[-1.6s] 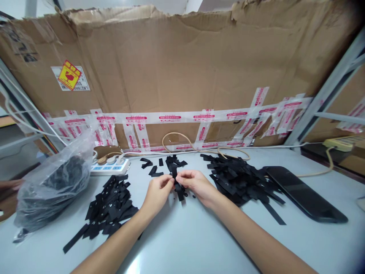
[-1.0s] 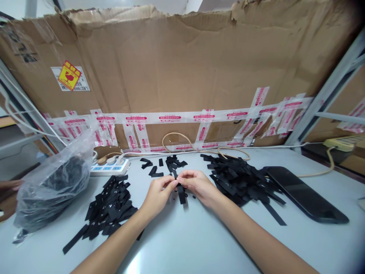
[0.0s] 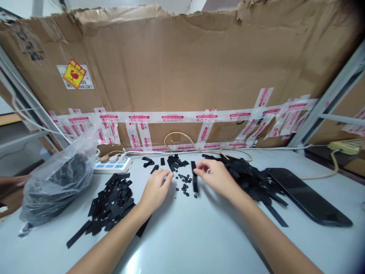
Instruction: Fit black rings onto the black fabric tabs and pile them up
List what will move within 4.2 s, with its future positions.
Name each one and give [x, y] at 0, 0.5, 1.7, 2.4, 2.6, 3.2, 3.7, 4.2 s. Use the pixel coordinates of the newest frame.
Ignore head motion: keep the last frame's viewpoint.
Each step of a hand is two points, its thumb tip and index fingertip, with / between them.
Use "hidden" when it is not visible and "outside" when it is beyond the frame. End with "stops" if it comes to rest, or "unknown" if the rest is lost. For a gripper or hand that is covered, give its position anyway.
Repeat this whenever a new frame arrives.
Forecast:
black fabric tab: [194, 177] [213, 166] hidden hidden hidden hidden hidden hidden
black fabric tab: [159, 173] [160, 174] [155, 168] [160, 168] [167, 170] [180, 178] stops
left hand: [171, 174]/[175, 180] [153, 175]/[158, 173] [149, 167]/[153, 169] [163, 168]/[160, 171] [169, 172]/[168, 170] [177, 179]/[179, 179] stops
right hand: [196, 171]/[197, 174] [211, 167]/[207, 166] [185, 188]/[180, 192] [192, 188]/[182, 191] [194, 186]/[182, 186] [187, 177]/[186, 169] [182, 181]/[181, 172] [180, 179]/[180, 174]

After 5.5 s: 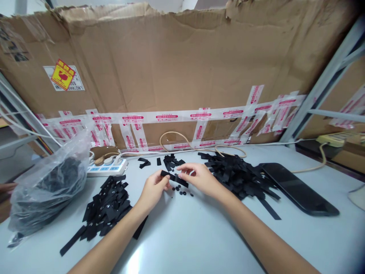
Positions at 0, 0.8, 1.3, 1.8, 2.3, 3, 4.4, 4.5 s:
small black ring: hidden [184, 178] [181, 178] [177, 177] [173, 176] [173, 176] hidden hidden
left hand: [171, 176]/[170, 180] [167, 175]/[164, 181] [168, 176]/[165, 182] [168, 176]/[166, 183] [171, 177]/[168, 183] [175, 178]/[172, 182] [177, 182]/[174, 187] [177, 183]/[174, 188]
right hand: [181, 176]/[177, 174] [189, 195]/[187, 197] [189, 193]/[185, 195] [189, 188]/[187, 193] [176, 176]/[174, 179] [175, 175]/[174, 178] [181, 182]/[178, 184] [182, 183]/[179, 184]

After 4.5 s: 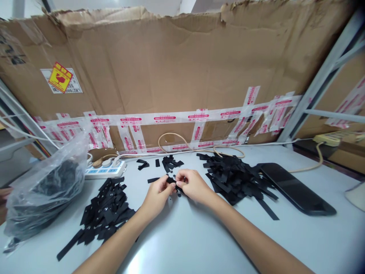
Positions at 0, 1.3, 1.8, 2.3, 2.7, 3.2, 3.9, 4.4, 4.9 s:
black fabric tab: [173, 182] [224, 160] hidden hidden hidden hidden hidden hidden hidden
black fabric tab: [154, 180] [155, 180] [156, 181] [160, 175] [164, 182] [170, 183] stops
left hand: [175, 184]/[172, 189] [152, 172]/[155, 172] [155, 182]/[163, 181] [161, 175]/[162, 179] [167, 176]/[165, 180] [173, 179]/[169, 180] [174, 180]/[169, 180] [173, 179]/[169, 181] [174, 179]/[173, 182]
right hand: [180, 184]/[177, 186] [229, 163]/[226, 163] [177, 187]/[171, 189] [181, 188]/[177, 192] [182, 189]/[180, 192] [172, 178]/[174, 176] [172, 179]/[172, 177] stops

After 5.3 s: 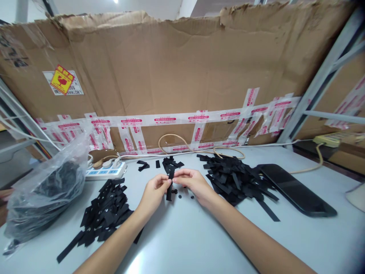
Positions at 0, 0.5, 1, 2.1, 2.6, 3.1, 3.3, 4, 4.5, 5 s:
small black ring: hidden hidden hidden [185, 181] [183, 182] [183, 182] [183, 182] [169, 179] hidden hidden
left hand: [173, 181]/[171, 182] [169, 178]/[170, 184] [172, 180]/[172, 186] [165, 177]/[165, 183] [166, 178]/[166, 184] [165, 178]/[165, 184] [166, 178]/[165, 184] [169, 180]/[170, 185] [171, 181]/[172, 187] [172, 184]/[173, 191]
right hand: [173, 181]/[174, 176] [173, 182]/[174, 175] [171, 182]/[174, 177] [188, 187]/[182, 181] [186, 184]/[183, 187] [189, 185]/[184, 185] [188, 184]/[184, 184] [170, 181]/[170, 181] [171, 180]/[173, 178] [176, 185]/[178, 187]

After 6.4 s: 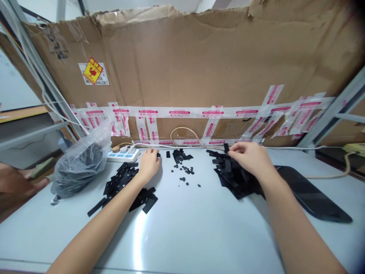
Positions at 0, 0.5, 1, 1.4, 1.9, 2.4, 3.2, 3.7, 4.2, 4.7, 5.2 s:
black fabric tab: [158, 155] [159, 152] [175, 169] [167, 172] [174, 171] [178, 172] [178, 175] [181, 172] stops
left hand: [158, 158]/[160, 153] [155, 152]/[159, 145] [175, 166]/[177, 165] [174, 162]/[174, 162] [179, 163]/[175, 163] [181, 166]/[175, 165] [180, 166]/[178, 169] [186, 172]/[185, 172] [182, 171]/[182, 175] stops
right hand: [231, 154]/[231, 155] [201, 165]/[197, 162] [182, 168]/[181, 170] [183, 171]/[181, 173] [181, 168]/[182, 168] [179, 171]/[180, 170] [178, 172]/[180, 170] [185, 173]/[185, 170] [185, 170]/[183, 170] stops

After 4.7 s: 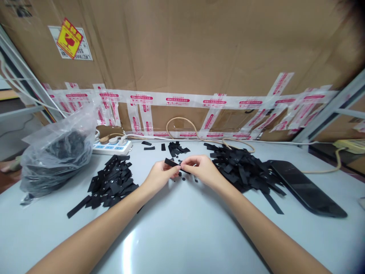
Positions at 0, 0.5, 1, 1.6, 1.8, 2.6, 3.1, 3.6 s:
small black ring: hidden hidden hidden [189, 167] [188, 166] [187, 165] [177, 164] [178, 165]
left hand: [181, 168]/[181, 171] [180, 166]/[179, 169] [181, 167]/[181, 170] [174, 162]/[173, 164] [172, 161]/[171, 163] [174, 162]/[173, 164] [178, 165]/[178, 167] [180, 166]/[179, 167]
right hand: [182, 167]/[181, 169] [181, 166]/[180, 167] [183, 168]/[181, 169] [197, 163]/[194, 164] [190, 168]/[188, 169] [188, 163]/[187, 167] [179, 164]/[176, 166] [180, 164]/[178, 163]

